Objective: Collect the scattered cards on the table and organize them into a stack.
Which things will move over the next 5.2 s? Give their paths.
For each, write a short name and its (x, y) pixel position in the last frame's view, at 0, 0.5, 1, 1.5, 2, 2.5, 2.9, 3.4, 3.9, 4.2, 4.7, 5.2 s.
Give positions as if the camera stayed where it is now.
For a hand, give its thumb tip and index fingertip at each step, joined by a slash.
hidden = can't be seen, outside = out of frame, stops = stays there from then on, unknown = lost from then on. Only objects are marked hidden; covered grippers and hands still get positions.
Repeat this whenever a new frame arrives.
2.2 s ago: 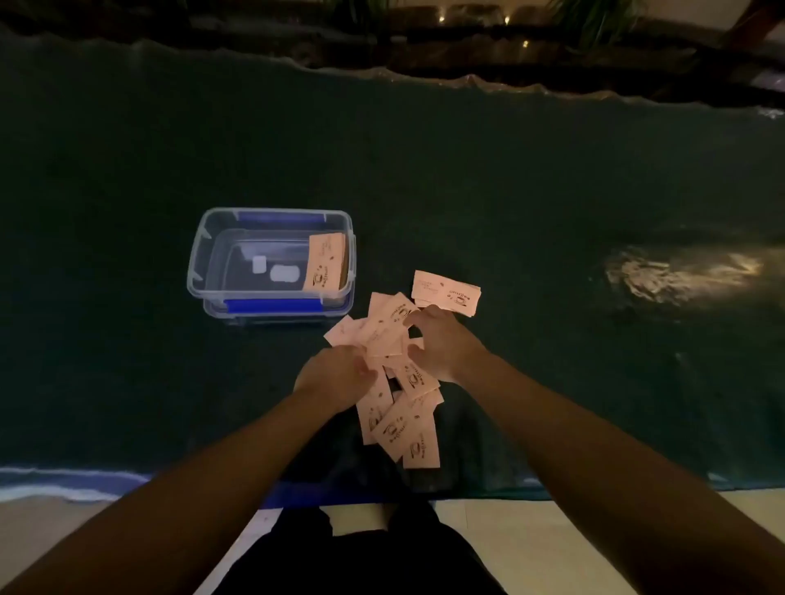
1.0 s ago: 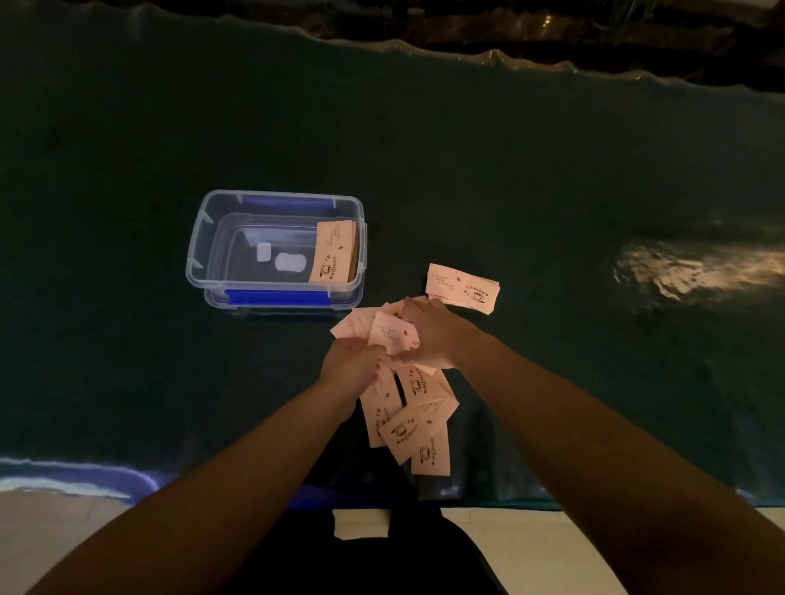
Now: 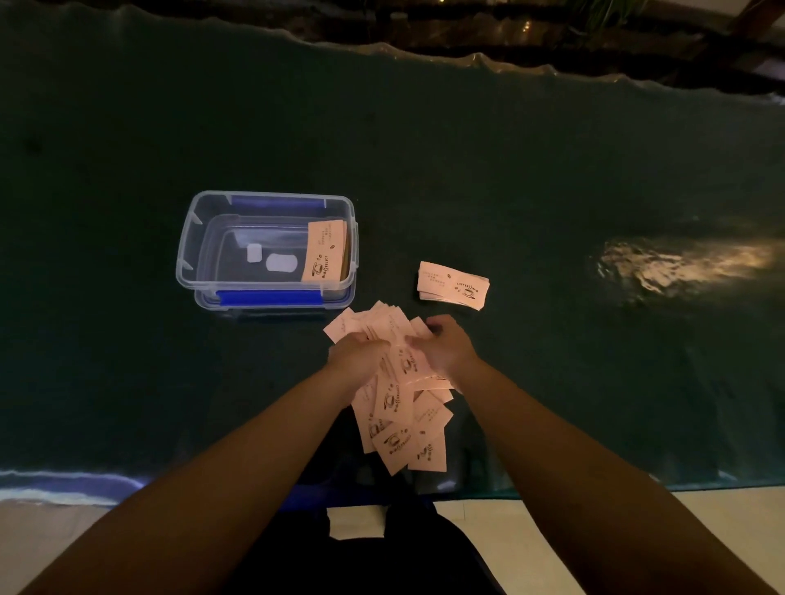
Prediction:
bunch of pink cards: (388, 356) (396, 363) (392, 363) (382, 356) (377, 346) (367, 345) (356, 348) (350, 342) (351, 339) (359, 333) (358, 332) (372, 336)
left hand: (382, 348)/(382, 351) (410, 358)/(391, 323) (390, 373)/(368, 331) (388, 382)/(355, 340) (390, 372)/(340, 335) (378, 382)/(330, 338) (370, 365)/(316, 345) (368, 348)/(313, 349) (378, 347)/(312, 337) (387, 347)/(331, 327) (381, 348)/(331, 335) (397, 348)/(342, 338)
right hand: (408, 339)/(423, 321) (427, 355)/(422, 338) (433, 374)/(428, 358) (430, 373)/(423, 355) (420, 354)/(421, 334) (417, 336)/(419, 336) (474, 339)/(475, 330) (382, 343)/(383, 324) (407, 340)/(404, 326) (391, 346)/(414, 322) (407, 362)/(416, 343) (402, 345)/(406, 335)

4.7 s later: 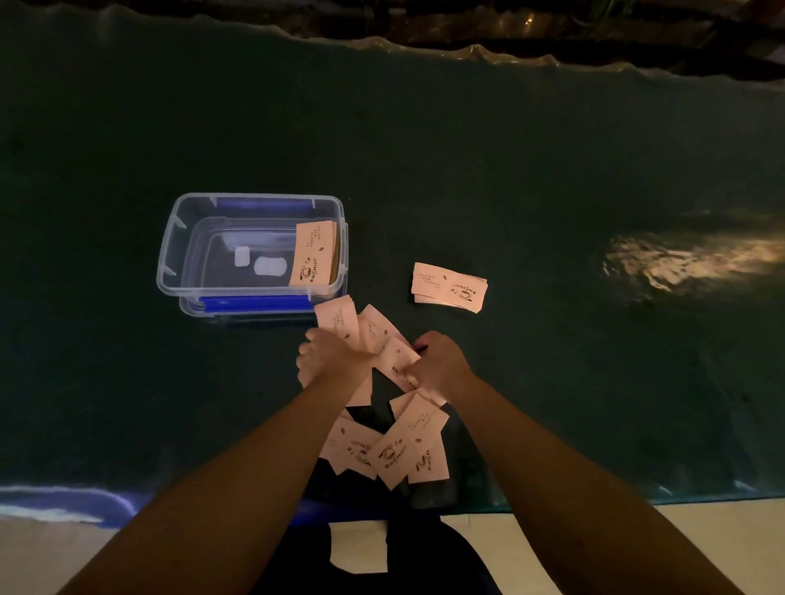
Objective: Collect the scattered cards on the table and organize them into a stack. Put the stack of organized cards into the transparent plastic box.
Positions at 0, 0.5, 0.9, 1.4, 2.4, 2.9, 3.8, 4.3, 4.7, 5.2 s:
bunch of pink cards: (350, 337) (364, 342) (366, 342) (372, 336) (363, 352) (347, 351) (292, 408) (314, 391) (321, 385) (354, 365)
left hand: (374, 354)/(322, 340) (390, 354)/(334, 344) (386, 348)/(334, 340) (398, 365)/(344, 330) (358, 308)/(336, 323) (363, 337)/(355, 339) (297, 382)/(298, 390) (307, 362)/(312, 373) (321, 351)/(322, 360) (345, 380)/(323, 331)
right hand: (400, 369)/(411, 348) (395, 350)/(400, 339) (393, 343)/(378, 333) (375, 438)/(427, 410) (390, 354)/(391, 339) (355, 362)/(355, 362) (352, 394)/(348, 401) (360, 383)/(342, 382) (339, 353)/(314, 365) (349, 397)/(358, 342)

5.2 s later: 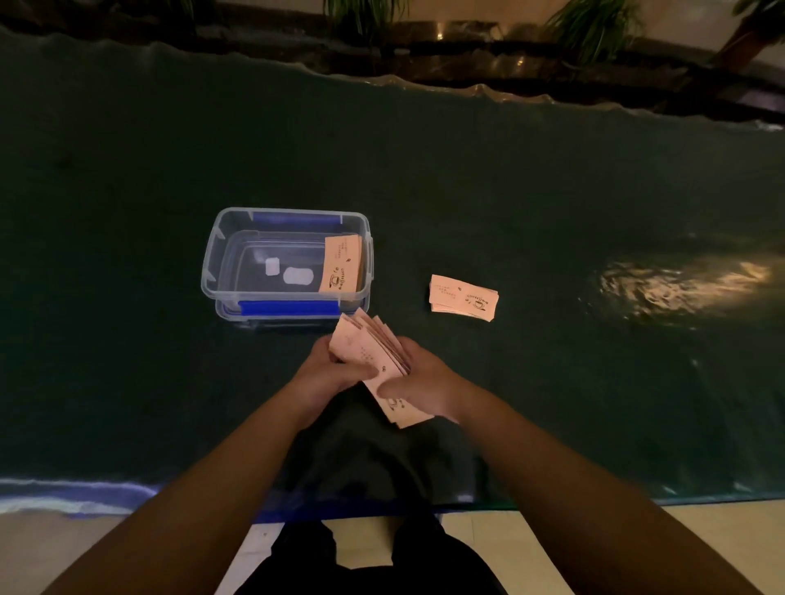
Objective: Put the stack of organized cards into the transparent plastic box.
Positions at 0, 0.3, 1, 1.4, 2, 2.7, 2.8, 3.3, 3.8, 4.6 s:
bunch of pink cards: (380, 366) (397, 362) (435, 354) (472, 301) (466, 295) (466, 303) (465, 304) (459, 311) (461, 315) (458, 308)
left hand: (373, 378)/(349, 335) (387, 385)/(389, 319) (418, 368)/(423, 337) (456, 301)/(444, 285) (462, 278)/(435, 283) (457, 309)/(449, 284) (454, 317)/(445, 283) (447, 342)/(427, 280) (450, 346)/(442, 293) (471, 336)/(462, 272)
right hand: (377, 393)/(382, 345) (419, 392)/(408, 344) (449, 381)/(457, 340) (487, 306)/(494, 298) (482, 284)/(488, 294) (481, 311)/(482, 295) (479, 321)/(489, 292) (470, 353)/(492, 294) (463, 350)/(494, 287) (455, 352)/(462, 301)

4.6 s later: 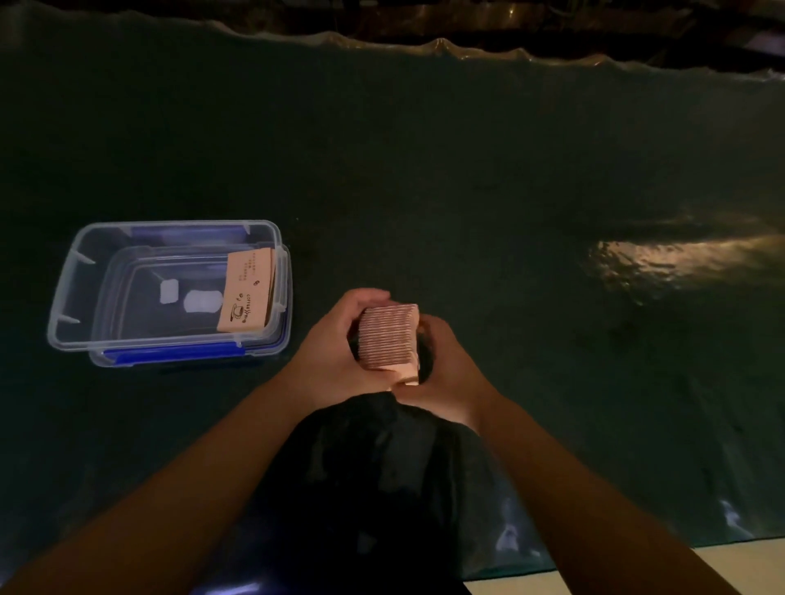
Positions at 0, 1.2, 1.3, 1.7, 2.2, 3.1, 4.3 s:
bunch of pink cards: (390, 341) (373, 353) (373, 351) (347, 368) (180, 292) (170, 283) (197, 285)
left hand: (399, 385)/(391, 298) (391, 386)/(376, 335) (391, 390)/(376, 335) (343, 419)/(356, 342) (166, 306)/(180, 266) (157, 268)/(174, 273) (182, 274)/(200, 283)
right hand: (389, 394)/(402, 325) (367, 396)/(387, 321) (374, 397)/(383, 324) (345, 434)/(346, 345) (173, 303)/(196, 279) (181, 260)/(170, 284) (219, 269)/(215, 277)

